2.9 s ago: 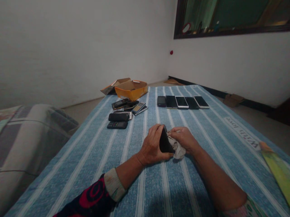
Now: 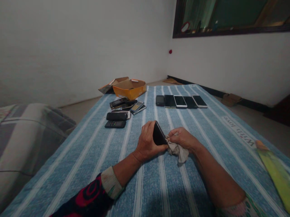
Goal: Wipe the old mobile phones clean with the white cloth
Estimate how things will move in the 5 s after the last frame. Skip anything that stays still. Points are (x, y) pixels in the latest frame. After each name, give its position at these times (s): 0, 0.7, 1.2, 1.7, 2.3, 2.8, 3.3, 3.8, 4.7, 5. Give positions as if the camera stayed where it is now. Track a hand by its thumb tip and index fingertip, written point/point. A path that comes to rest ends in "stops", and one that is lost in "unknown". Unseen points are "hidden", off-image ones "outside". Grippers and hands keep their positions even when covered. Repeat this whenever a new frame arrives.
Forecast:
white cloth: (178, 151) (174, 151) (175, 145) (181, 150) (178, 148) (180, 150) (182, 151) (180, 151) (178, 149) (175, 146)
left hand: (166, 146)/(157, 121) (165, 140)/(154, 121) (165, 141)/(155, 120) (163, 137)/(161, 128) (164, 138)/(161, 128) (164, 139)/(161, 129) (164, 138)/(160, 128) stops
right hand: (167, 141)/(168, 141) (163, 139)/(165, 141) (170, 138)/(169, 141) (170, 139)/(169, 142) (168, 136)/(168, 140) (169, 137)/(169, 141) (172, 141)/(170, 143) (172, 141)/(170, 145) (170, 136)/(168, 140) (170, 135)/(169, 140)

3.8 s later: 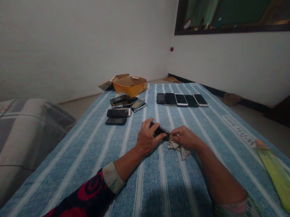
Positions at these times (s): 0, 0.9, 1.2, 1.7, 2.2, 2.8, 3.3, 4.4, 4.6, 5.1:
white cloth: (180, 148) (179, 146) (175, 143) (174, 141) (177, 143) (177, 143) (182, 147) (176, 144) (178, 144) (178, 141)
right hand: (172, 139)/(170, 142) (170, 134)/(169, 138) (170, 132)/(170, 138) (170, 131)/(168, 136) (170, 131)/(169, 137) (170, 130)/(168, 136) (174, 135)/(170, 139) (170, 133)/(171, 139) (171, 133)/(170, 138) (168, 130)/(166, 134)

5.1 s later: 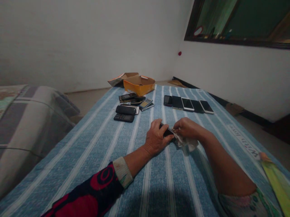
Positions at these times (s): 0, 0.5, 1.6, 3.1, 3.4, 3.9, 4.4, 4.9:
white cloth: (185, 143) (186, 142) (186, 141) (184, 149) (184, 149) (184, 148) (182, 149) (180, 146)
left hand: (173, 136)/(168, 127) (173, 136)/(167, 125) (172, 135)/(168, 125) (173, 135)/(168, 125) (173, 135)/(168, 125) (172, 135)/(167, 124) (171, 135)/(167, 123) (170, 134)/(164, 118)
right hand: (176, 131)/(174, 135) (175, 131)/(173, 133) (175, 130)/(173, 133) (179, 140)/(178, 144) (179, 138)/(177, 139) (178, 137)/(175, 137) (176, 136)/(174, 139) (176, 133)/(174, 137)

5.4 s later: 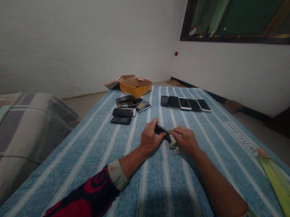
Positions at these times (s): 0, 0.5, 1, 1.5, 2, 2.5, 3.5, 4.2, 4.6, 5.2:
black smartphone: (162, 131) (160, 130) (156, 129) (162, 131) (166, 134) (167, 135) (161, 132) (164, 134) (160, 133) (162, 133)
white cloth: (174, 143) (170, 141) (164, 138) (171, 141) (180, 145) (175, 139) (163, 128) (166, 130) (163, 128) (165, 130)
left hand: (164, 133)/(159, 119) (163, 133)/(156, 118) (162, 132)/(157, 118) (164, 132)/(162, 123) (164, 133)/(162, 125) (165, 136)/(165, 129) (164, 135)/(163, 126) (165, 136)/(164, 127) (164, 134)/(165, 131) (165, 135)/(162, 124)
right hand: (171, 131)/(169, 135) (167, 130)/(167, 134) (159, 125)/(160, 128) (169, 130)/(168, 134) (179, 130)/(177, 133) (177, 130)/(174, 129) (165, 134)/(163, 135) (175, 137)/(166, 134) (166, 134)/(160, 130) (168, 135)/(162, 131)

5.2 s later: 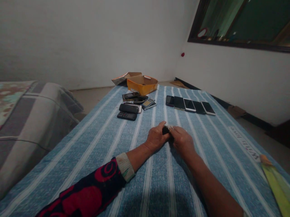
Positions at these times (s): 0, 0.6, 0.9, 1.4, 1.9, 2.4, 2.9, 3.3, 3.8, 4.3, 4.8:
right hand: (173, 133)/(167, 129) (173, 132)/(167, 131) (172, 132)/(166, 131) (170, 131)/(166, 131) (173, 132)/(169, 133) (174, 132)/(170, 133) (173, 132)/(169, 133) (177, 134)/(173, 133) (168, 131)/(165, 131) (178, 134)/(174, 133) (173, 132)/(170, 132)

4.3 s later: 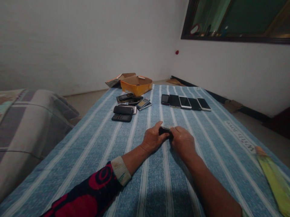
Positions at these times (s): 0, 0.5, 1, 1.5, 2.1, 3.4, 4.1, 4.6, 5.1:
black smartphone: (165, 132) (163, 131) (165, 131) (162, 131) (166, 131) (165, 129) (160, 129) stops
white cloth: (164, 126) (165, 127) (165, 126) (165, 126) hidden (171, 123) (174, 121) (169, 123) (166, 123)
left hand: (167, 134)/(163, 122) (165, 133)/(164, 123) (167, 134)/(163, 123) (166, 132)/(163, 124) (163, 132)/(161, 131) (162, 131)/(162, 127) (162, 131)/(162, 130) stops
right hand: (174, 133)/(170, 132) (168, 131)/(165, 131) (173, 132)/(170, 134) (169, 132)/(165, 132) (179, 130)/(171, 124) (177, 130)/(169, 123) (167, 131)/(161, 125) (165, 132)/(161, 125) (168, 130)/(163, 125)

